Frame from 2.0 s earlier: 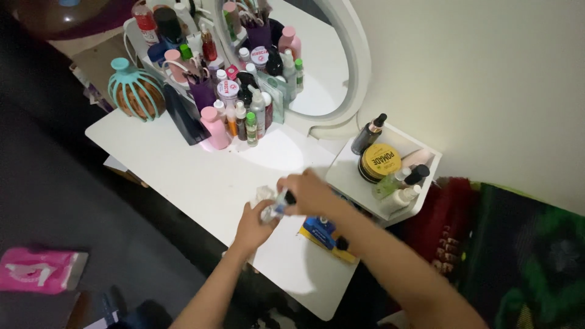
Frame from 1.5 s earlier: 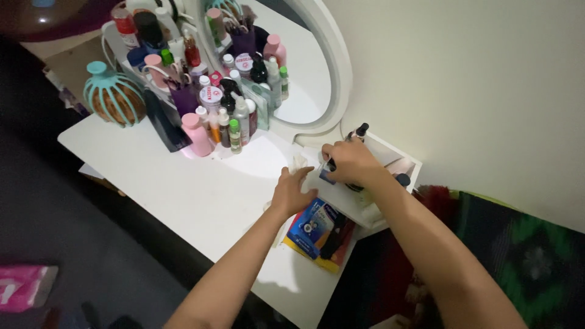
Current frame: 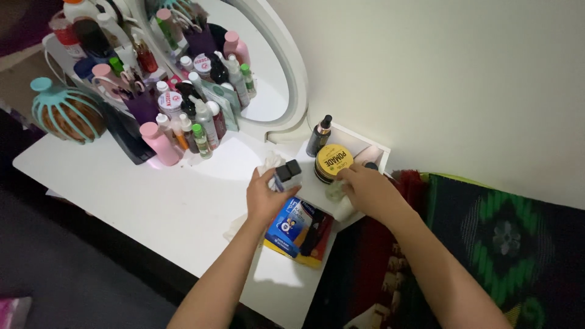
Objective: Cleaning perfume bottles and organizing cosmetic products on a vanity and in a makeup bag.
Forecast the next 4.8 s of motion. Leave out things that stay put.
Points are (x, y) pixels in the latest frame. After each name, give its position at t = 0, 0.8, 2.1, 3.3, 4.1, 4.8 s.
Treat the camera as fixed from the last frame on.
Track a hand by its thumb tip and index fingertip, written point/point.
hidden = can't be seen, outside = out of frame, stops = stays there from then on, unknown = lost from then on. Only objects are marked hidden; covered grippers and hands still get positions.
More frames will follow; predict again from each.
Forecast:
pair of square glass perfume bottles with black caps: (287, 176) (271, 184) (294, 187) (327, 207) (341, 198) (341, 198)
white cleaning cloth: (270, 164) (255, 170) (277, 170) (274, 227) (240, 249) outside
clear green spray bottle: (336, 190) (302, 146) (304, 148) (297, 154) stops
white spray bottle: (345, 209) (305, 170) hidden (306, 167) stops
left hand: (300, 189)/(285, 172) (280, 201)/(270, 182) (301, 203)/(291, 179) (335, 214)/(326, 194) (228, 249)/(221, 231) outside
right hand: (343, 187)/(339, 178) (305, 144)/(304, 129) (303, 157)/(314, 142) (344, 211)/(335, 193) (264, 266)/(259, 239) (123, 327)/outside

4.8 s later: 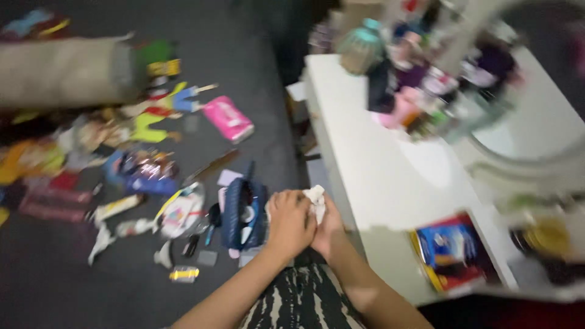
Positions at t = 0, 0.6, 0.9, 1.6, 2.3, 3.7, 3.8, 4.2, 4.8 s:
white cleaning cloth: (315, 201) (273, 211) (270, 232) (251, 243) (247, 229) (393, 249) (394, 252) (400, 253) (437, 239)
blue zippered makeup bag: (243, 214) (219, 197) (227, 204) (226, 209) (223, 199) (397, 201) (398, 204) (399, 204) (389, 210)
small white cream jar: hidden hidden hidden (232, 231) (231, 219) (388, 222) (390, 227) (395, 233) (376, 193)
white cream jar with pale blue label: hidden hidden hidden (231, 214) (220, 203) (388, 195) (388, 199) hidden hidden
left hand: (313, 215)/(307, 200) (235, 225)/(232, 209) (228, 231)/(221, 208) (218, 224)/(206, 204) (211, 218)/(206, 196) (380, 217)/(389, 209) (375, 224)/(381, 219) (384, 240)/(394, 220) (376, 193)/(375, 179)
right hand: (325, 195)/(298, 193) (281, 194)/(272, 197) (253, 208)/(265, 216) (242, 219)/(250, 188) (243, 208)/(234, 203) (411, 225)/(405, 217) (412, 228)/(406, 222) (417, 227)/(412, 223) (473, 218)/(462, 222)

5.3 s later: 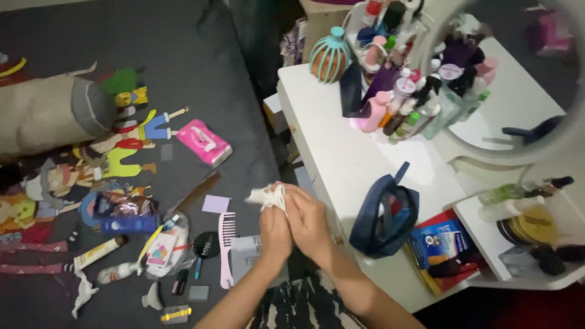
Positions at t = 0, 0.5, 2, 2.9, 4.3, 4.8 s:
white cleaning cloth: (270, 196) (277, 197) (292, 205) (364, 248) (400, 208) (349, 196)
small white cream jar: (316, 203) (258, 204) (285, 196) (346, 186) hidden hidden
white cream jar with pale blue label: hidden hidden hidden hidden (380, 196) (339, 176)
left hand: (279, 204)/(288, 203) (252, 188)/(272, 188) (265, 174)/(274, 178) (346, 182)/(332, 179) (379, 188)/(378, 177) (321, 165)/(339, 157)
right hand: (289, 196)/(277, 188) (292, 194)/(288, 188) (305, 188)/(286, 185) (391, 244)/(376, 238) (408, 206)/(413, 198) (365, 172)/(361, 164)

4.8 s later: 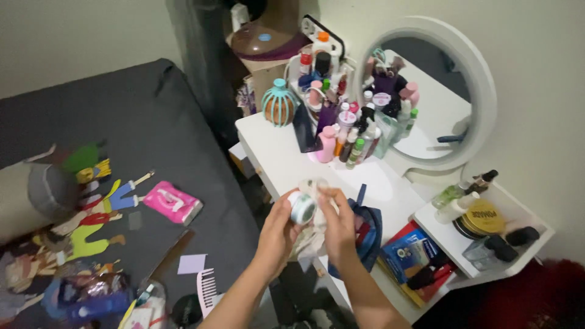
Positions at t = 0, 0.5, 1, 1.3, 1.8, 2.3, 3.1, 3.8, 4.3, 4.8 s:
white cleaning cloth: (314, 224) (308, 221) (291, 264) (266, 212) (291, 241) (281, 257) (327, 253) (385, 277) (371, 266) (368, 268)
blue zippered makeup bag: (363, 234) (363, 234) (363, 234) (363, 234) (363, 234) (363, 234) (363, 234) (363, 234) (351, 234) (348, 232)
white cream jar with pale blue label: (302, 207) (297, 207) (279, 206) (266, 217) (263, 226) (266, 244) (282, 218) (325, 204) stops
left hand: (283, 201)/(299, 190) (289, 206)/(291, 195) (285, 218)/(273, 192) (272, 219)/(268, 206) (276, 229)/(261, 214) (282, 246)/(244, 220) (293, 220)/(282, 206) (331, 210)/(323, 184) (348, 247)/(347, 231) (357, 236)/(351, 223)
right hand: (323, 199)/(319, 193) (298, 220)/(298, 201) (293, 200)/(280, 213) (276, 217)/(270, 203) (291, 202)/(282, 198) (268, 221)/(261, 215) (327, 236)/(322, 237) (404, 255)/(395, 253) (389, 246)/(382, 237) (391, 248)/(385, 241)

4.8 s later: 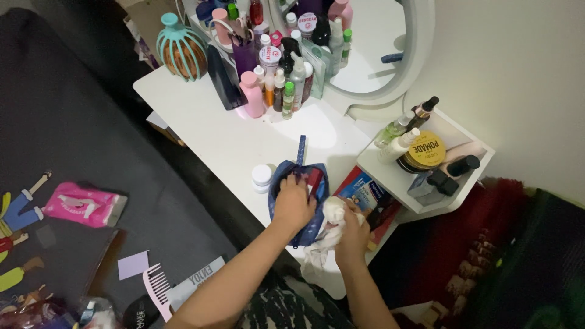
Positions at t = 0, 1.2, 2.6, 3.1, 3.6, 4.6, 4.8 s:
white cleaning cloth: (327, 233) (310, 193) (315, 210) (327, 265) (330, 255) (320, 229) (311, 222)
blue zippered makeup bag: (299, 201) (300, 217) (299, 208) (306, 209) (301, 226) (298, 215) (288, 233)
small white cream jar: (261, 186) (261, 186) hidden (264, 192) (303, 195) hidden hidden
white cream jar with pale blue label: (261, 175) (261, 175) hidden (264, 180) (302, 182) hidden hidden
red lip tint tube: (314, 181) (281, 211) (302, 192) (302, 199) hidden hidden hidden
small cosmetic jar with black lid: hidden hidden hidden hidden (314, 217) (312, 201) (294, 205)
left hand: (310, 201)/(302, 188) (260, 214)/(265, 226) (269, 202)/(275, 165) (273, 191)/(264, 169) (311, 195)/(308, 167) (282, 202)/(289, 192) (278, 196)/(292, 193)
right hand: (348, 207)/(341, 199) (306, 187)/(304, 190) (295, 211)/(313, 210) (303, 240)/(301, 219) (302, 236)/(313, 201) (303, 211)/(313, 192) (287, 216)/(299, 191)

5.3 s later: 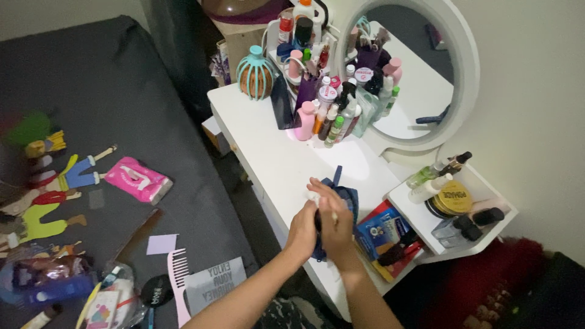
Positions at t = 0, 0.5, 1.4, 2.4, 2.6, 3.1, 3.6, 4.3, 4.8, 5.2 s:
white cleaning cloth: (314, 197) (313, 246) (327, 256) (361, 263) (368, 264) (362, 252) (359, 248) (315, 229) (310, 227) (349, 223)
blue zippered makeup bag: (338, 212) (338, 212) (338, 212) (325, 216) (330, 215) (326, 215) (323, 208) (305, 203) (312, 199) (309, 209)
small cosmetic jar with black lid: (318, 219) (310, 198) (308, 209) (332, 205) (336, 207) (336, 207) (333, 202) (326, 201) hidden hidden
left hand: (312, 200)/(323, 206) (300, 183)/(321, 198) (300, 192)/(312, 206) (303, 247)/(300, 230) (300, 245)/(305, 232) (302, 253)/(299, 249) (321, 251)/(306, 249) (303, 236)/(288, 222) (296, 235)/(291, 230) (284, 238)/(282, 232)
right hand: (324, 197)/(311, 184) (325, 184)/(311, 178) (334, 229)/(337, 206) (326, 233)/(331, 204) (322, 268)/(314, 254) (322, 260)/(313, 252) (323, 255)/(319, 246) (303, 224)/(309, 223) (302, 223)/(308, 221) (351, 186)/(358, 190)

